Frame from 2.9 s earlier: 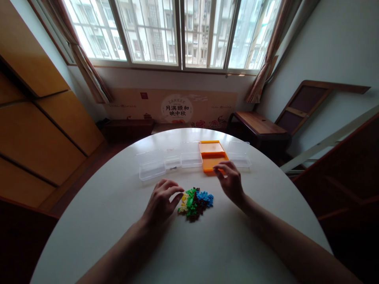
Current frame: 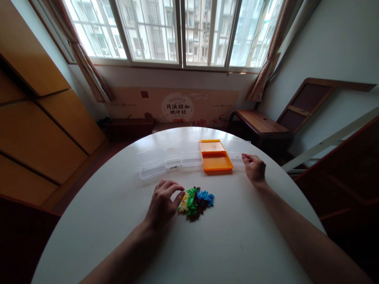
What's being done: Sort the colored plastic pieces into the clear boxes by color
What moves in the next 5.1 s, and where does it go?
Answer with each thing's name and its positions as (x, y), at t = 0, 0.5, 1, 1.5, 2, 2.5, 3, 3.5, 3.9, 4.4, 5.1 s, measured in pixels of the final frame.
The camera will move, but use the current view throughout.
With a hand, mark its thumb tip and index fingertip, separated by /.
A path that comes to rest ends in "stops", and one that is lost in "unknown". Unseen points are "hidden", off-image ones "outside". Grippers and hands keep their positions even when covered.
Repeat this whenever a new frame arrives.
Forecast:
small yellow plastic piece: hidden hidden hidden (188, 193) (190, 196) (206, 178) (242, 156) hidden hidden hidden hidden
small yellow plastic piece: hidden hidden hidden hidden hidden hidden hidden hidden (183, 194) (188, 193) (219, 168)
left hand: (184, 192)/(184, 193) (180, 195)/(185, 194) (182, 194)/(183, 197) (187, 194)/(188, 196) (190, 197)/(189, 201) (189, 198)/(187, 200) (179, 189)/(181, 191) (182, 195)/(186, 193) (182, 193)/(182, 197) (185, 195)/(188, 196) (185, 195)/(187, 195)
right hand: (244, 155)/(242, 155) (236, 159)/(234, 158) (225, 166)/(222, 166) (198, 195)/(193, 193) (194, 199)/(189, 199) (209, 178)/(208, 180) (243, 155)/(242, 154) (230, 163)/(227, 162) (219, 170)/(216, 171) (198, 194)/(194, 194) (220, 168)/(218, 169)

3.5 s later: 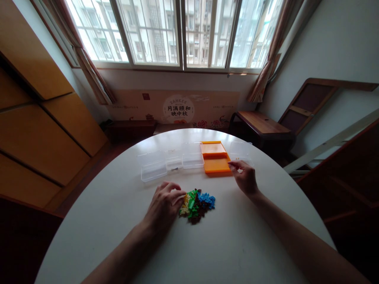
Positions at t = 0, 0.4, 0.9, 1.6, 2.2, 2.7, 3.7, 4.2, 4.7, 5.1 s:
small yellow plastic piece: hidden (184, 197) (189, 196) (219, 170) (244, 158) hidden hidden hidden hidden hidden
small yellow plastic piece: hidden hidden hidden hidden hidden hidden (187, 195) (193, 201) (193, 201) (215, 174)
left hand: (183, 197)/(187, 195) (183, 195)/(183, 200) (185, 198)/(189, 199) (186, 198)/(188, 197) (179, 192)/(183, 190) (182, 199)/(188, 200) (185, 195)/(185, 199) (189, 202)/(194, 203) (190, 201)/(193, 201) (188, 197)/(189, 197)
right hand: (230, 165)/(228, 164) (220, 172)/(217, 173) (198, 197)/(195, 197) (221, 171)/(219, 171) (245, 157)/(244, 157) (231, 165)/(228, 164) (219, 173)/(217, 175) (196, 201)/(196, 205) (198, 201)/(196, 205) (217, 174)/(215, 175)

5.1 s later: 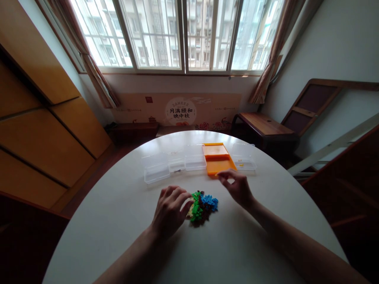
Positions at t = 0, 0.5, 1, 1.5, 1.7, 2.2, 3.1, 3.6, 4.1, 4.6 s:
small yellow plastic piece: (218, 176) (249, 158) hidden hidden hidden hidden hidden hidden hidden hidden
small yellow plastic piece: hidden hidden hidden hidden hidden (192, 205) (200, 202) (202, 201) (243, 162) hidden
left hand: (191, 200)/(192, 199) (189, 198)/(189, 198) (184, 203)/(191, 205) (187, 203)/(192, 205) (188, 204)/(192, 207) (191, 205)/(193, 206) (199, 201)/(199, 205) (195, 198)/(196, 202) (188, 196)/(189, 197) (182, 202)/(190, 199)
right hand: (220, 177)/(218, 178) (251, 158)/(249, 156) (232, 168)/(228, 167) (228, 172)/(224, 171) (228, 172)/(224, 172) (226, 173)/(223, 173) (201, 206)/(204, 209) (204, 201)/(205, 205) (245, 161)/(244, 161) (238, 166)/(235, 164)

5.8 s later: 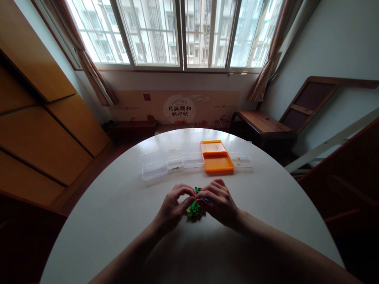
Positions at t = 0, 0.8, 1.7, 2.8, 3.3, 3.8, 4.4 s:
small yellow plastic piece: (195, 197) (214, 176) hidden hidden hidden hidden hidden
left hand: (195, 196)/(195, 199) (191, 193)/(188, 197) (180, 197)/(186, 196) (184, 200)/(186, 203) (182, 197)/(183, 202) (180, 199)/(184, 200) (188, 198)/(188, 199)
right hand: (197, 201)/(199, 201) (217, 176)/(217, 180) (236, 162)/(236, 162) (227, 168)/(226, 169) (223, 171)/(222, 173) (219, 175)/(218, 178) (203, 191)/(202, 191)

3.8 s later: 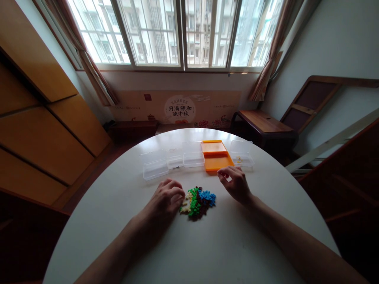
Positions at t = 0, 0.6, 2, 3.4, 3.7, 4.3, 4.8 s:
small yellow plastic piece: hidden (190, 197) (242, 158) hidden hidden hidden hidden
small yellow plastic piece: hidden hidden hidden hidden (191, 190) (198, 194) (207, 186)
left hand: (182, 197)/(185, 198) (189, 196)/(190, 198) (188, 195)/(188, 195) (191, 199)/(192, 202) (191, 191)/(191, 193) (200, 195)/(198, 198) (195, 190)/(195, 194)
right hand: (220, 174)/(219, 177) (205, 190)/(204, 190) (243, 157)/(244, 157) (230, 166)/(227, 165) (220, 174)/(217, 174) (201, 198)/(201, 199) (208, 185)/(208, 188)

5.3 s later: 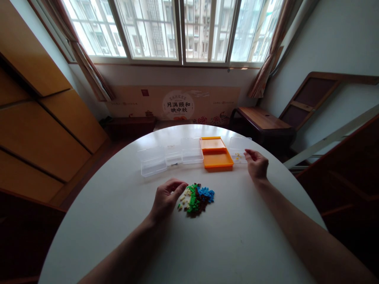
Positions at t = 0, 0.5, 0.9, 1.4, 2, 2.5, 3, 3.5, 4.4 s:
small yellow plastic piece: hidden hidden (186, 192) (188, 187) (197, 191) (226, 160) hidden hidden hidden
left hand: (187, 185)/(187, 187) (180, 189)/(185, 186) (185, 192)/(187, 194) (188, 188)/(189, 188) (197, 192)/(198, 194) (189, 187)/(189, 190) (183, 188)/(187, 184) (188, 195)/(192, 195) (188, 193)/(189, 196)
right hand: (245, 152)/(245, 150) (240, 155)/(238, 153) (236, 157)/(234, 155) (216, 173)/(213, 171) (200, 195)/(199, 195) (227, 159)/(226, 159) (228, 160)/(227, 159) (224, 166)/(221, 165) (207, 183)/(203, 184)

